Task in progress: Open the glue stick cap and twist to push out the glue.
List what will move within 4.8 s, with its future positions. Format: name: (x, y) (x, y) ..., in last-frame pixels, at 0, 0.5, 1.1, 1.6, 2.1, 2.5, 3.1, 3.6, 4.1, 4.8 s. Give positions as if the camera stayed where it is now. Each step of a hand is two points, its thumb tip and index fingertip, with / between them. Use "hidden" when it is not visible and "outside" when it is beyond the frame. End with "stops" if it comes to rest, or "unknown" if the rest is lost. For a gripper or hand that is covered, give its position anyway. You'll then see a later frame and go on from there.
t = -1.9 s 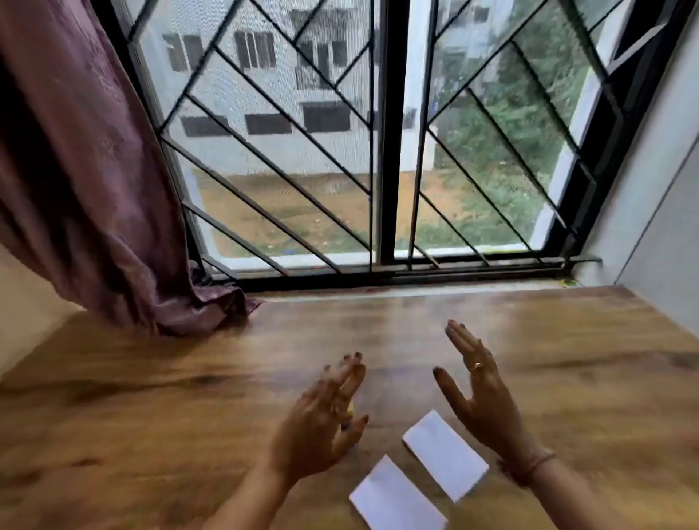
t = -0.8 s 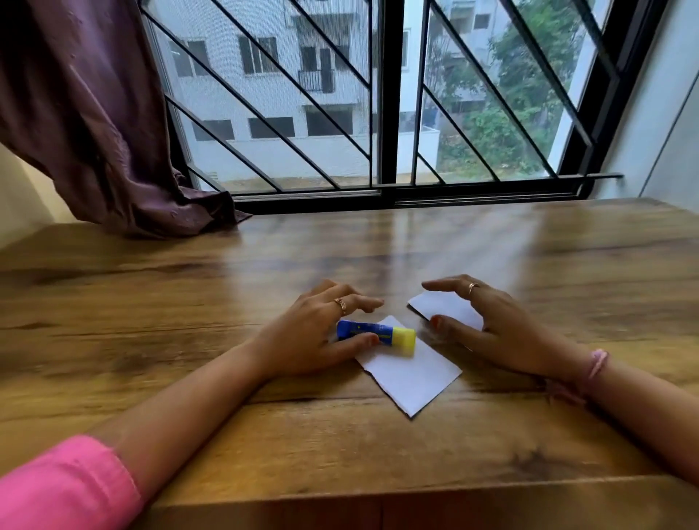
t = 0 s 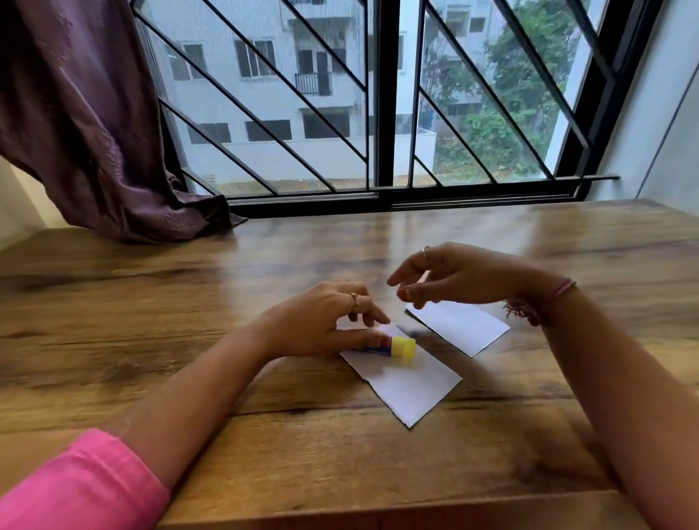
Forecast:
blue glue stick: (376, 348) (359, 294) (362, 275) (300, 245) (300, 242) (317, 244) (336, 241) (340, 244) (340, 247) (340, 251)
yellow glue stick cap: (403, 349) (396, 287) (412, 238) (376, 250) (346, 291) (339, 298) stops
left hand: (385, 335)/(390, 321) (375, 302)/(373, 280) (365, 286)/(365, 266) (304, 245)/(299, 235) (304, 240)/(298, 231) (324, 253)/(316, 233) (336, 249)/(333, 235) (342, 256)/(338, 241) (342, 256)/(342, 246) (344, 260)/(340, 248)
right hand: (401, 294)/(387, 285) (389, 269)/(389, 285) (407, 253)/(400, 227) (379, 254)/(372, 232) (350, 288)/(336, 273) (367, 242)/(363, 229) (345, 290)/(350, 270) (333, 284)/(343, 278) (340, 282)/(329, 280) (333, 285)/(341, 282)

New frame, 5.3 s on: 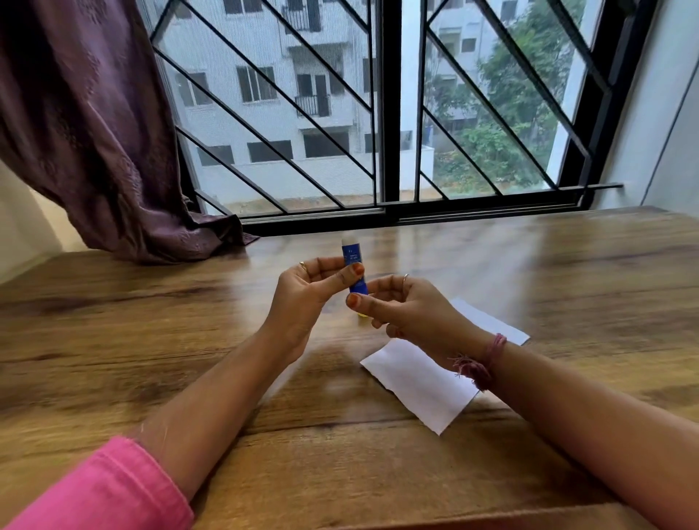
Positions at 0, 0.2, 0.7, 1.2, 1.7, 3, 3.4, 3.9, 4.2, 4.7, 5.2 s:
blue glue stick: (354, 263) (356, 264) (354, 260) (358, 256) (360, 256) (356, 252) (358, 253) (353, 250) (355, 250) (355, 254) (370, 261)
left hand: (361, 272)/(353, 262) (363, 273)/(355, 262) (359, 268)/(356, 261) (365, 265)/(356, 254) (366, 264)/(359, 255) (364, 261)/(357, 253) (365, 265)/(356, 256) (360, 261)/(356, 254) (362, 264)/(357, 253) (361, 266)/(357, 256) (370, 280)/(368, 258)
right hand: (351, 299)/(356, 295) (352, 296)/(358, 296) (360, 285)/(348, 293) (363, 286)/(359, 279) (378, 265)/(348, 286) (371, 269)/(348, 284) (363, 282)/(358, 278) (361, 281)/(357, 273) (364, 280)/(353, 279) (375, 266)/(347, 275) (382, 264)/(366, 260)

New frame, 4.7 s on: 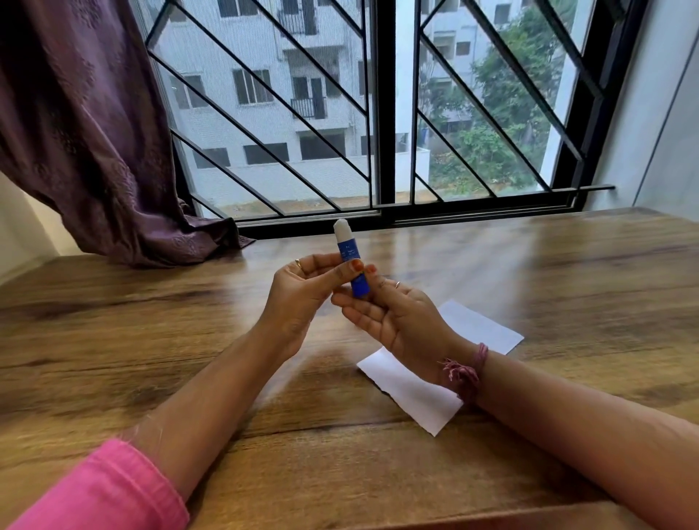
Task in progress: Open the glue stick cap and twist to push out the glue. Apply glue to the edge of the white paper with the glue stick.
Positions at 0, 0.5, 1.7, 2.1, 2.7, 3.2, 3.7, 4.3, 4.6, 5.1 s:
blue glue stick: (351, 257) (366, 263) (453, 333) (444, 328) (410, 352) (411, 356) (408, 356) (414, 347) (413, 340) (417, 336)
white paper piece: (415, 389) (415, 389) (432, 389) (442, 396) (438, 404) stops
left hand: (356, 269)/(353, 259) (366, 282)/(364, 260) (391, 360)/(389, 359) (389, 369)/(400, 361) (386, 366)/(401, 359) (381, 366)/(396, 361) (377, 365)/(392, 359) (377, 363)/(390, 358) (377, 363)/(390, 358) (371, 356)/(381, 355)
right hand: (370, 268)/(342, 277) (377, 267)/(362, 262) (443, 346)/(429, 340) (426, 345)/(427, 350) (389, 366)/(385, 378) (388, 369)/(392, 380) (387, 371)/(387, 382) (388, 365)/(400, 367) (390, 357)/(400, 359) (393, 353)/(403, 354)

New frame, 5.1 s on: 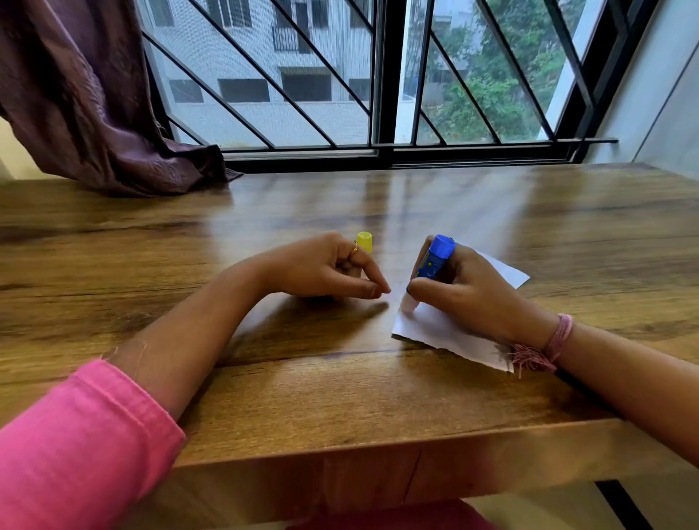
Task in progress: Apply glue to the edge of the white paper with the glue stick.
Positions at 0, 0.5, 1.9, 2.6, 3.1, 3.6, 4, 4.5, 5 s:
blue glue stick: (430, 269) (437, 256) (440, 271) (444, 259) (447, 259) (499, 269) (475, 285) (494, 258) (475, 260)
white paper piece: (451, 332) (451, 332) (451, 332) (451, 332) (451, 332) (448, 327) (428, 327) (410, 322) (406, 323)
left hand: (380, 289)/(389, 289) (425, 391)/(441, 315) (447, 412)/(441, 318) (444, 405)/(440, 318) (444, 407)/(438, 320) (433, 376)/(434, 317) (416, 330)/(410, 284) (413, 333)/(408, 296) (402, 319)/(409, 300)
right hand: (407, 284)/(413, 288) (414, 264)/(405, 282) (418, 279)/(421, 287) (422, 270)/(437, 277) (425, 267)/(435, 273) (490, 274)/(466, 277) (457, 284)/(442, 292) (477, 261)/(466, 266) (455, 264)/(461, 269)

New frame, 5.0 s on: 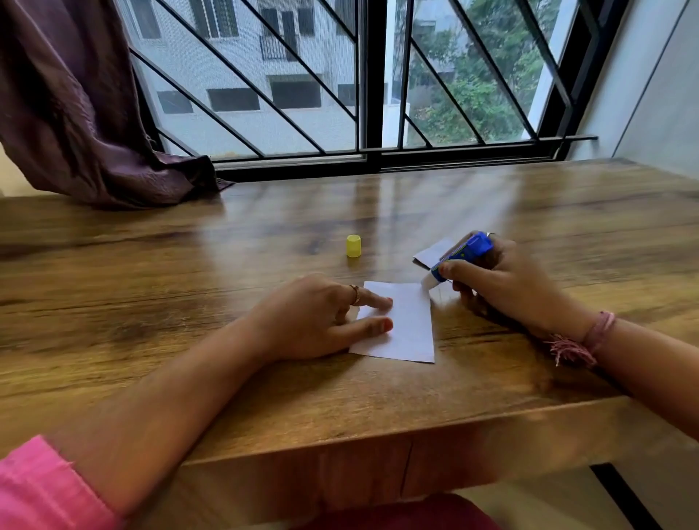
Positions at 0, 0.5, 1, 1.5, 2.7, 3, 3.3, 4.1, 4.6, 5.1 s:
blue glue stick: (459, 258) (454, 260) (456, 264) (455, 270) (453, 279) (453, 287) (453, 290) (456, 306) (457, 308) (459, 311)
right hand: (439, 262)/(446, 267) (434, 267)/(441, 272) (436, 269)/(442, 275) (438, 280)/(444, 282) (437, 290)/(437, 289) (435, 297)/(434, 297) (437, 302)/(433, 301) (441, 319)/(438, 314) (442, 325)/(438, 318) (445, 324)/(436, 316)

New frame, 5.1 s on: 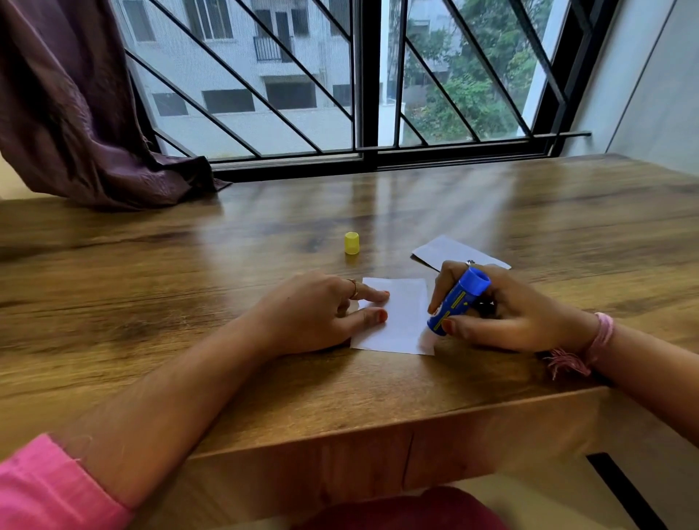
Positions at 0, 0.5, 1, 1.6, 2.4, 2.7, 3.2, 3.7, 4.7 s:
blue glue stick: (457, 304) (456, 307) (485, 232) (492, 233) (466, 262) (463, 264) (464, 265) (461, 269) (453, 290)
left hand: (384, 309)/(391, 289) (385, 308)/(392, 289) (392, 301)/(385, 286) (374, 319)/(395, 312) (370, 308)/(392, 304) stops
right hand: (443, 317)/(434, 309) (443, 319)/(435, 311) (471, 235)/(464, 242) (478, 233)/(469, 240) (450, 263)/(457, 265) (451, 268)/(461, 271) (446, 270)/(458, 272) (442, 270)/(457, 278) (440, 297)/(435, 298)

